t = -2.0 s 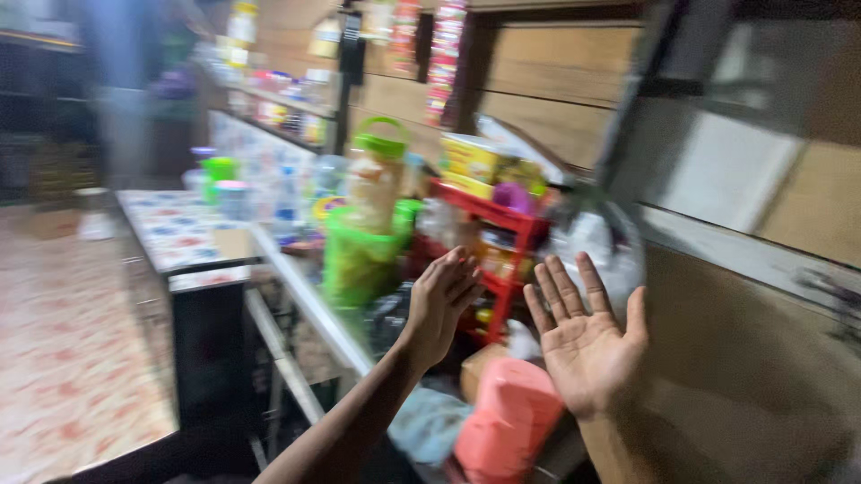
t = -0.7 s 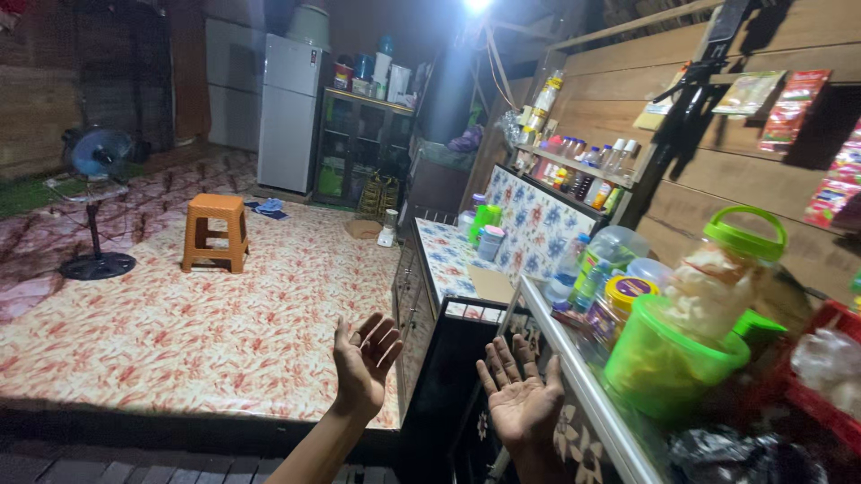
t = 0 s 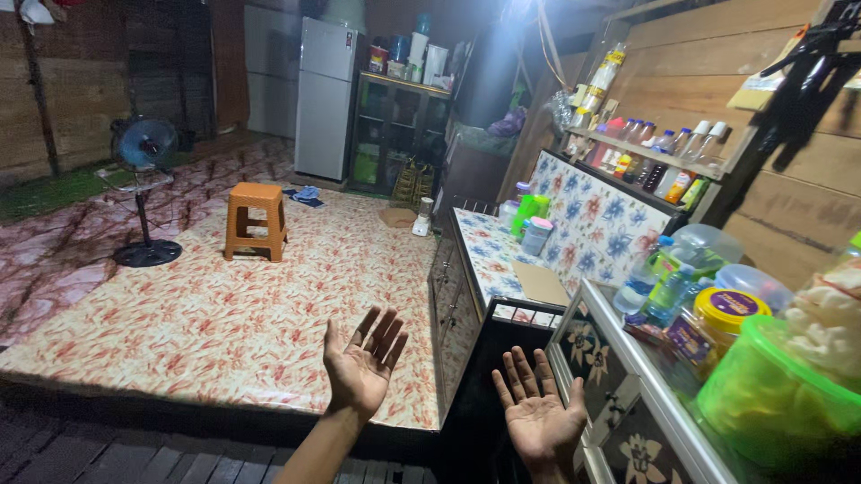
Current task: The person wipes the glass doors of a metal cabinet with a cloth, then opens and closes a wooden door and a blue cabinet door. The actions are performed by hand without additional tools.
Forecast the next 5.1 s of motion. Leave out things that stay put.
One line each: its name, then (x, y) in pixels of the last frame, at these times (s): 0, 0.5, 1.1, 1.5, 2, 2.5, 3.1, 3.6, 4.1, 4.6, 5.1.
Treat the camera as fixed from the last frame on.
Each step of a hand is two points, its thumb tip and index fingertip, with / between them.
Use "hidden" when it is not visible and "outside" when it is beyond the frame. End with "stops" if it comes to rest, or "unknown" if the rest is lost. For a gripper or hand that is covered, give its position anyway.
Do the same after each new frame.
left hand: (329, 321)/(379, 311) (315, 260)/(360, 252) (307, 207)/(343, 205) (307, 191)/(339, 190) (317, 172)/(345, 175) (327, 166)/(351, 170) (341, 144)/(361, 149) (347, 135)/(365, 143) (351, 122)/(368, 130) (353, 112)/(370, 119) (358, 112)/(374, 119)
right hand: (582, 376)/(536, 353) (526, 270)/(492, 258) (461, 221)/(438, 214) (447, 207)/(426, 201) (434, 190)/(419, 185) (430, 183)/(415, 179) (427, 160)/(415, 158) (429, 150)/(418, 149) (428, 136)/(418, 135) (430, 128)/(420, 127) (431, 125)/(423, 125)

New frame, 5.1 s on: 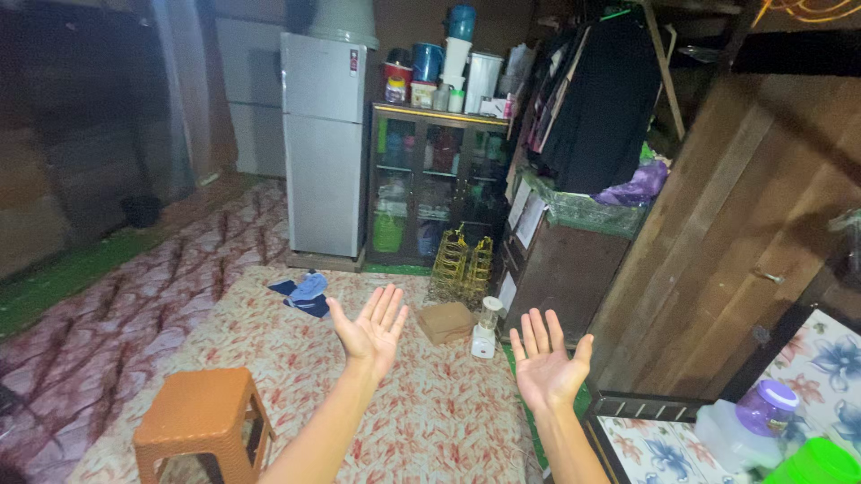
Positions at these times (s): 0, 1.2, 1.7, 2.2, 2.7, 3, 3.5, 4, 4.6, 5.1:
left hand: (326, 297)/(382, 287) (393, 236)/(425, 233) (410, 215)/(438, 216) (432, 201)/(458, 205) (485, 200)/(512, 207) (539, 200)/(568, 209) (604, 209)/(632, 222) (645, 216)/(673, 233) (727, 268)/(741, 266) (749, 283)/(759, 282)
right hand: (593, 336)/(547, 310) (548, 261)/(523, 252) (544, 245)/(524, 239) (552, 233)/(537, 228) (602, 242)/(591, 239) (651, 252)/(642, 248) (709, 275)/(704, 269) (737, 282)/(736, 277) (754, 342)/(748, 349) (745, 365)/(743, 372)

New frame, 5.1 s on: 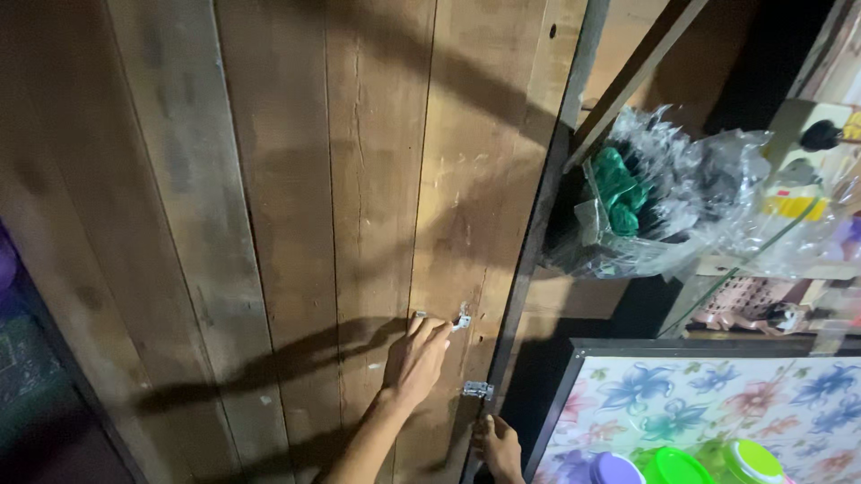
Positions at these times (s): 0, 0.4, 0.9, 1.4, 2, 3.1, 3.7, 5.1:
left hand: (443, 345)/(445, 330) (442, 345)/(445, 346) (444, 345)/(446, 346) (433, 358)/(444, 353) (399, 387)/(411, 342) (431, 347)/(435, 345) (435, 352)/(435, 359) (429, 363)/(430, 366)
right hand: (486, 415)/(481, 415) (480, 408)/(472, 415) (476, 416)/(466, 431) (476, 441)/(465, 446) (447, 386)/(452, 360) (490, 444)/(482, 452) (478, 428)/(471, 435) (464, 427)/(453, 433)

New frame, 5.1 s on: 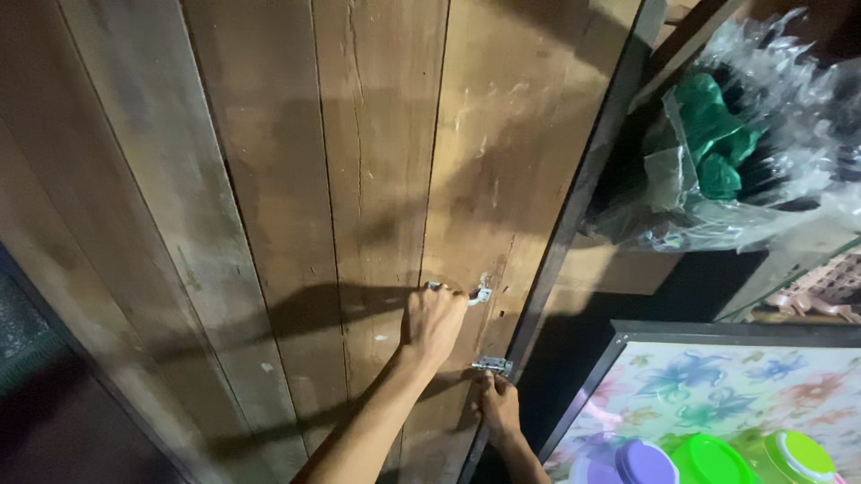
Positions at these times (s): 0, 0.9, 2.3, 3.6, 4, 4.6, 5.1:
left hand: (452, 307)/(453, 311) (343, 301)/(380, 281) (372, 279)/(408, 262) (356, 294)/(398, 276) (352, 300)/(392, 282) (311, 337)/(355, 311) (260, 399)/(294, 353)
right hand: (486, 370)/(474, 375) (547, 320)/(519, 294) (430, 305)/(429, 279) (500, 291)/(502, 260) (493, 307)/(494, 271) (463, 349)/(456, 310) (412, 395)/(387, 360)

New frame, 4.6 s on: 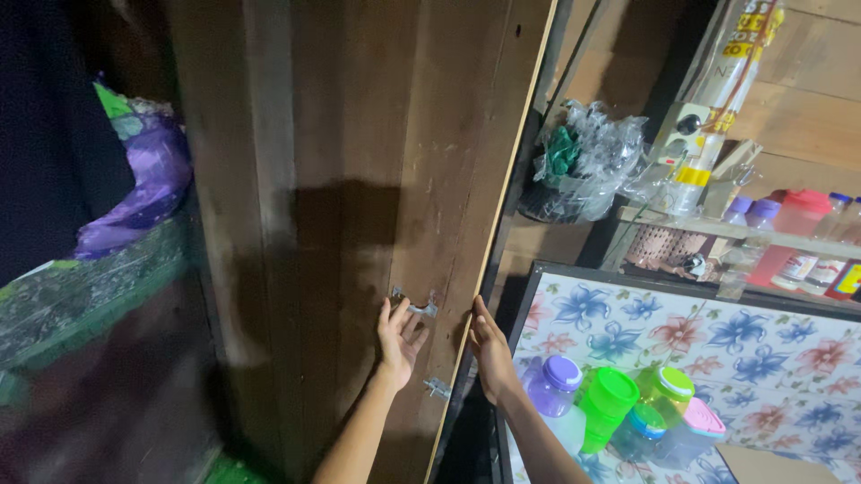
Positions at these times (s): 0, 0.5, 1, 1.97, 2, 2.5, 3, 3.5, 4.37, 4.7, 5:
wooden plank door with one blue side: (350, 235) (350, 235) (350, 235) (83, 241) (76, 243) outside outside outside outside outside outside
left hand: (383, 302)/(407, 299) (356, 322)/(369, 312) (302, 359)/(307, 349) outside outside outside outside outside outside outside outside
right hand: (481, 316)/(479, 298) (447, 335)/(431, 319) (390, 359)/(360, 348) (138, 475)/(98, 466) (129, 477)/(90, 469) (132, 468)/(101, 459) (128, 447)/(87, 447) (124, 446)/(68, 452) (158, 418)/(105, 421) (173, 413)/(123, 415) (180, 415)/(130, 417)

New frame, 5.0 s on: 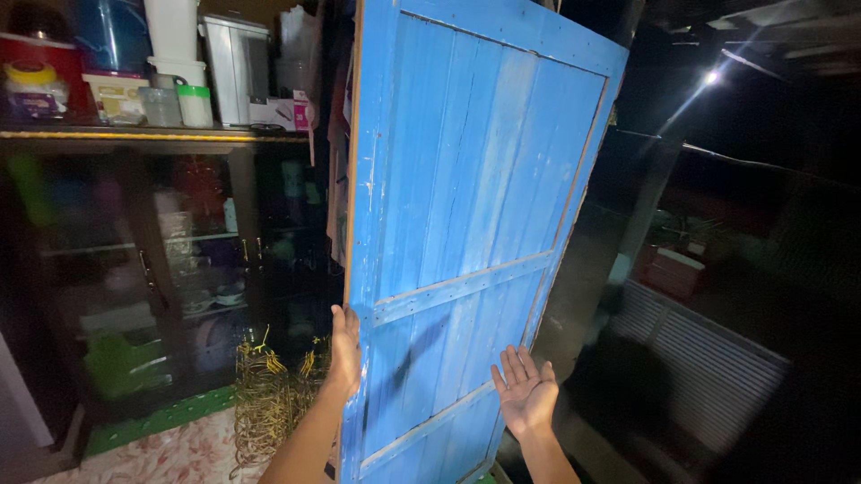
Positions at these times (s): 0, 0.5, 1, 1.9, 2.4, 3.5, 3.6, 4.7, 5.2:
wooden plank door with one blue side: (468, 266) (464, 266) (480, 268) (541, 264) (614, 276) (724, 306) (728, 307) (753, 319) (741, 315)
left hand: (334, 307)/(349, 305) (340, 305)/(342, 298) (387, 320)/(378, 302) (463, 343)/(465, 356) (548, 362)/(552, 363) (770, 427)/(777, 407) (786, 431)/(791, 407) (846, 443)/outside (843, 430)/outside
right hand: (550, 364)/(520, 348) (544, 366)/(515, 351) (536, 362)/(505, 347) (551, 370)/(518, 354) (616, 392)/(574, 377) outside/(840, 458) outside/(859, 466) outside outside

